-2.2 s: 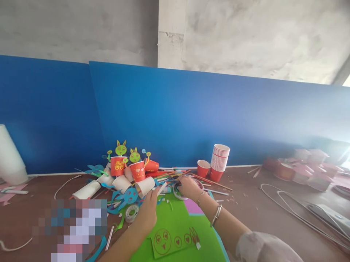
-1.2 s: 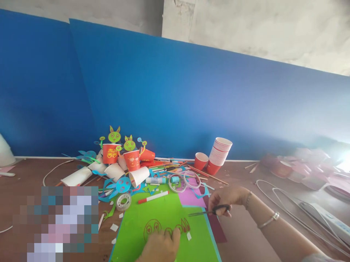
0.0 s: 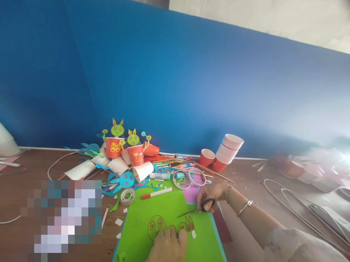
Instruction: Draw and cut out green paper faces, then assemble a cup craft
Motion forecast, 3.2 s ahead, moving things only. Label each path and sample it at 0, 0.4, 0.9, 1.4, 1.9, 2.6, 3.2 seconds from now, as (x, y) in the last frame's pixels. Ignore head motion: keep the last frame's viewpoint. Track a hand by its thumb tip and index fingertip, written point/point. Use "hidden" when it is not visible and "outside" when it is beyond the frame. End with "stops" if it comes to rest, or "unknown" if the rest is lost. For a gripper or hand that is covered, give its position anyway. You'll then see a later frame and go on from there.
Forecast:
black-handled scissors: (199, 208) (196, 207) (197, 207) (194, 208) (195, 215) (189, 227) (187, 227)
green paper piece with drawn face and hearts: (170, 228) (169, 227) (168, 223) (169, 220) (169, 219) stops
left hand: (175, 237)/(178, 237) (174, 237)/(177, 234) (172, 236)/(176, 231) (171, 232)/(179, 222) (174, 230)/(179, 221) stops
right hand: (206, 211)/(200, 213) (203, 208)/(197, 211) (201, 210)/(194, 213) (200, 210)/(192, 213) (197, 216)/(192, 221) (190, 227)/(186, 235) (181, 230)/(186, 238)

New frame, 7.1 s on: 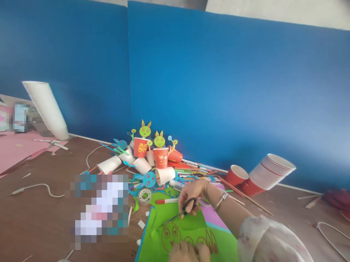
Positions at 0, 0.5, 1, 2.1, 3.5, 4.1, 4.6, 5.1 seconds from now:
black-handled scissors: (182, 212) (179, 211) (207, 197) (204, 214) (197, 218) stops
green paper piece with drawn face and hearts: hidden hidden (181, 213) (170, 191) (175, 197) (175, 196) (175, 195) (174, 192)
right hand: (189, 212)/(182, 216) (186, 212)/(179, 214) (214, 204)/(195, 199) (195, 216)/(192, 208) (191, 220)/(183, 212) (192, 220)/(185, 218) (194, 218)/(188, 221) (191, 217)/(188, 221)

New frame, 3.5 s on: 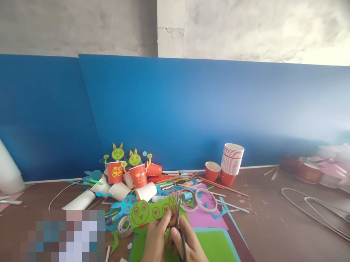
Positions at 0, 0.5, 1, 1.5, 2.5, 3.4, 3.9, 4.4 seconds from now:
right hand: (171, 229)/(166, 226) (172, 228)/(169, 232) (172, 226)/(171, 233) (171, 226)/(172, 234) (171, 228)/(169, 226) (170, 229)/(168, 228) (170, 227)/(171, 231) (171, 224)/(172, 231)

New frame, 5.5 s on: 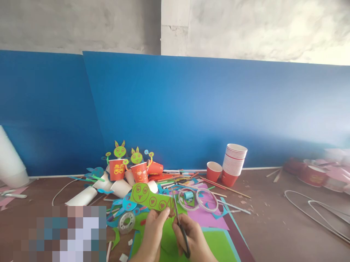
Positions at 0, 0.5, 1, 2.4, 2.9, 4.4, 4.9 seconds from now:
black-handled scissors: (179, 222) (179, 222) (179, 221) (178, 223) (175, 228) stops
green paper piece with drawn face and hearts: (153, 199) (153, 197) (153, 197) (159, 183) (165, 180) (175, 185) (179, 187)
left hand: (169, 207)/(169, 210) (170, 207)/(170, 211) (171, 208)/(170, 212) (163, 199)/(164, 204) (157, 194)/(161, 192) (161, 195)/(165, 193) (160, 196)/(165, 191)
right hand: (169, 223)/(174, 231) (170, 224)/(174, 230) (171, 224)/(173, 229) (169, 227)/(173, 230) (165, 236)/(170, 238) stops

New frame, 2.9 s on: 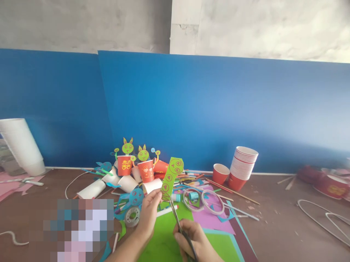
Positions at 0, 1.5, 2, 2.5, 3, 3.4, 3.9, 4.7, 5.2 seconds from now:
green paper piece with drawn face and hearts: (171, 178) (181, 184) (184, 186) (186, 187) (184, 186) (184, 186) (185, 185) (185, 186) (188, 191)
left hand: (162, 192)/(166, 190) (166, 193)/(170, 191) (166, 194)/(170, 189) (168, 195)/(170, 191) (167, 197)/(170, 192) (167, 198)/(170, 192) (168, 198)/(170, 192) (169, 198)/(170, 192) (169, 197)/(169, 198)

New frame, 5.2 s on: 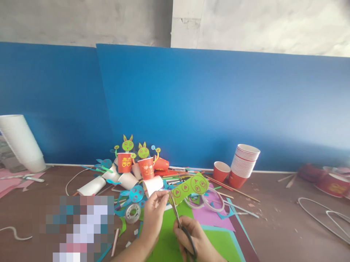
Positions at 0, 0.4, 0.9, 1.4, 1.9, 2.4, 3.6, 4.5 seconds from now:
green paper piece with drawn face and hearts: (189, 188) (191, 190) (192, 192) (193, 193) (194, 191) (193, 190) (195, 193) (196, 197)
left hand: (169, 195)/(169, 196) (171, 196)/(170, 195) (171, 197)/(169, 196) (173, 198)/(169, 197) (172, 198)/(170, 198) (172, 199)/(170, 198) (173, 200)/(171, 198) (174, 202)/(172, 201)

